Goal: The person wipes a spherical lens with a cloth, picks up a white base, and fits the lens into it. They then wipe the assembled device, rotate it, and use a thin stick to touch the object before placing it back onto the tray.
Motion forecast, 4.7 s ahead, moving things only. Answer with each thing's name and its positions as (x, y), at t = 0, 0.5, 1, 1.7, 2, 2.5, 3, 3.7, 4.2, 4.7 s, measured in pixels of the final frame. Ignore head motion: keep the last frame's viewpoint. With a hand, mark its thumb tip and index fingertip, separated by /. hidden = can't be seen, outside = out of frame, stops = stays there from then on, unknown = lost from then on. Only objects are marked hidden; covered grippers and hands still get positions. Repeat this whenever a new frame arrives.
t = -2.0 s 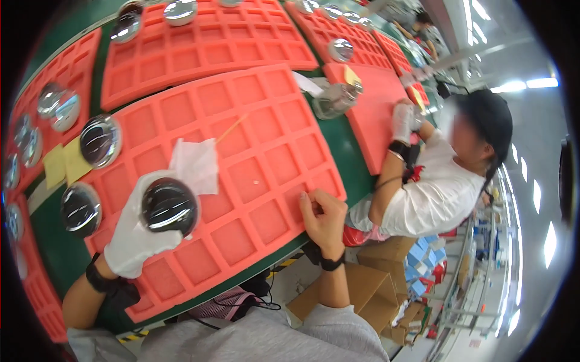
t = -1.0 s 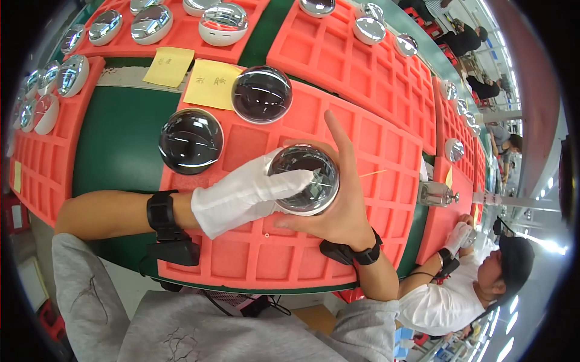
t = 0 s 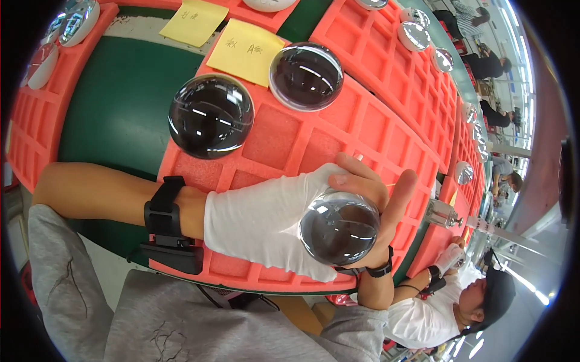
glass sphere with white base: (339, 228) (336, 233) (337, 232) (337, 231) (338, 231) (336, 229) (338, 229) (330, 218) (317, 206) (316, 200)
left hand: (325, 277)/(349, 205) (326, 278)/(348, 214) (325, 276)/(347, 213) (328, 281)/(348, 220) (327, 278)/(347, 217) (329, 276)/(349, 220) (327, 278)/(351, 214) (318, 277)/(352, 192) (311, 264)/(340, 176) (317, 257)/(336, 168)
right hand: (301, 237)/(410, 160) (301, 240)/(404, 167) (300, 241)/(403, 164) (301, 241)/(402, 164) (301, 243)/(403, 166) (301, 245)/(397, 164) (304, 245)/(395, 165) (307, 249)/(395, 157) (344, 240)/(384, 250) (341, 237)/(383, 253)

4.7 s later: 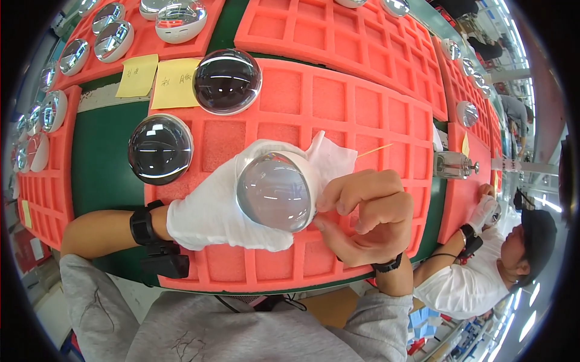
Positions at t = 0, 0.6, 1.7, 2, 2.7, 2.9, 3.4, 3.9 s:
glass sphere with white base: (276, 191) (275, 191) (275, 191) (274, 177) (283, 179) (277, 179) (280, 181) (285, 183)
left hand: (288, 248)/(296, 153) (286, 248)/(295, 153) (284, 244)/(293, 154) (290, 232)/(297, 158) (290, 217)/(305, 161) (285, 216)/(303, 168) (287, 216)/(303, 166) (293, 208)/(306, 165)
right hand: (315, 222)/(359, 231) (313, 224)/(363, 238) (319, 206)/(358, 235) (337, 210)/(370, 228) (460, 243)/(466, 245) (454, 243)/(462, 246) (453, 252)/(460, 257) (451, 236)/(458, 242)

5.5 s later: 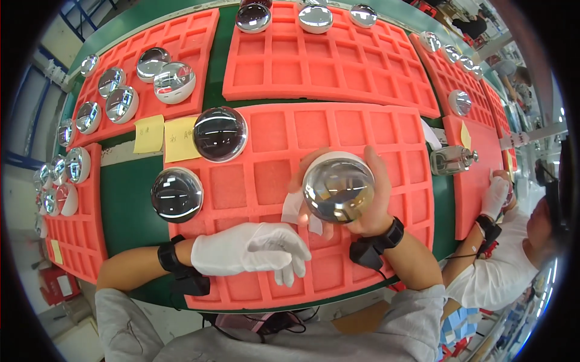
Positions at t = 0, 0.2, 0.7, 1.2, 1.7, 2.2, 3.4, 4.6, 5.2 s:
glass sphere with white base: (339, 186) (337, 192) (336, 192) (332, 176) (334, 171) (327, 174) (317, 223) (341, 191) (325, 231)
left hand: (289, 258)/(306, 258) (283, 278)/(300, 269) (257, 294)/(296, 277) (267, 281)/(294, 268) (276, 293)/(300, 275) (276, 291)/(295, 276) (293, 279)/(303, 279) (290, 279)/(302, 279) (296, 273)/(315, 247)
right hand: (373, 138)/(299, 162) (363, 142)/(303, 170) (361, 141)/(294, 175) (357, 132)/(298, 159) (356, 131)/(302, 151) (357, 136)/(300, 151) (338, 185)/(287, 198) (369, 138)/(303, 169) (362, 223)/(303, 188)

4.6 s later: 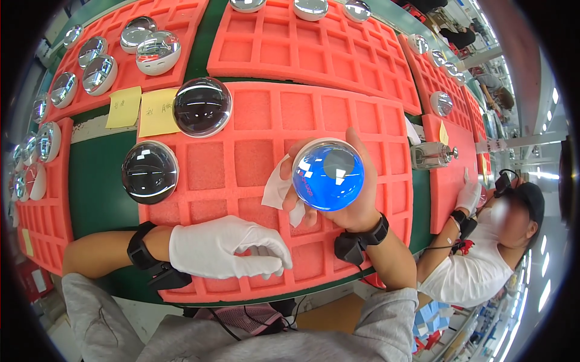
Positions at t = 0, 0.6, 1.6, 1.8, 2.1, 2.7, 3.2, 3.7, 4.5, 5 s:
glass sphere with white base: (328, 175) (314, 214) (271, 236) (267, 230) (273, 224) (274, 228) (279, 228) (270, 225) (257, 230) (249, 227)
white wiping cloth: (280, 189) (280, 189) (298, 179) (301, 167) (304, 140) stops
thin wooden stick: (350, 150) (350, 150) hidden hidden hidden (371, 174) (363, 139) (351, 132) (315, 111) (312, 113)
left hand: (273, 267)/(285, 267) (283, 260)/(299, 233) (278, 267)/(276, 206) (274, 260)/(270, 196) (263, 249)/(281, 192) (276, 254)/(290, 185) (272, 250)/(289, 193) (254, 251)/(284, 194) (249, 260)/(286, 197) (239, 259)/(277, 209)
right hand: (358, 124)/(291, 150) (359, 204)/(291, 169) (334, 162)/(330, 154) (339, 156)/(337, 148) (351, 139)/(346, 132) (350, 165)/(335, 168) (339, 154)/(332, 160) (330, 157)/(325, 165) (318, 154)/(315, 162) (320, 156)/(313, 164)

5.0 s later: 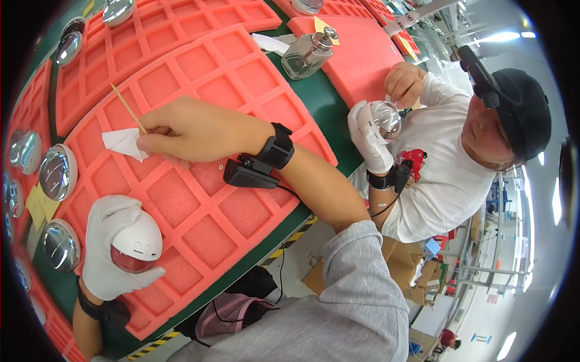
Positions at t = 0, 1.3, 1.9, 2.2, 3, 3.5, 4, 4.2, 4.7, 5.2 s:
glass sphere with white base: (136, 243) (116, 240) (116, 242) (131, 232) (129, 237) (128, 237) (139, 232) stops
glass sphere with white base: (382, 121) (382, 121) (382, 121) (382, 121) (362, 124) (356, 120) (287, 195) (268, 222) (266, 245) (273, 232)
thin wooden stick: (130, 110) (92, 128) (196, 140) (289, 156) (368, 151) (376, 146) (331, 219) (319, 247) (322, 276) (331, 263)
left hand: (157, 272)/(138, 217) (139, 267)/(104, 205) (136, 267)/(105, 209) (154, 260)/(131, 201) (154, 268)/(126, 210) (151, 262)/(127, 207) (155, 255)/(135, 203) stops
right hand: (145, 144)/(156, 152) (122, 153)/(136, 160) (128, 142)/(142, 151) (224, 110)/(199, 99) (340, 135)/(387, 128) (336, 126)/(372, 112) (245, 211)/(337, 167) (225, 239)/(317, 188) (220, 264)/(325, 219) (221, 254)/(340, 193)

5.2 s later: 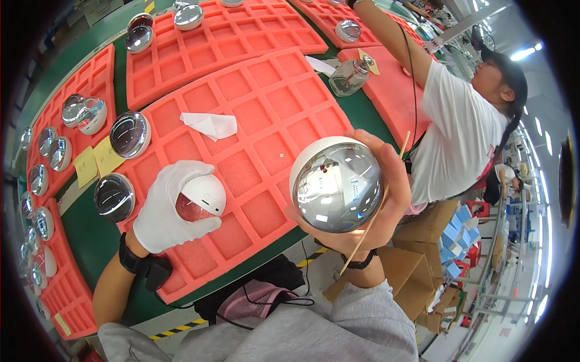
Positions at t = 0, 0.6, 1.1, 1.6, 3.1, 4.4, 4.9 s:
glass sphere with white base: (336, 185) (428, 185) (503, 254) hidden (506, 293) (481, 305) (477, 295)
thin wooden stick: (378, 205) (457, 241) (506, 311) hidden (509, 338) (496, 347) (499, 337)
right hand: (287, 210)/(385, 145) (344, 201)/(503, 161) unknown

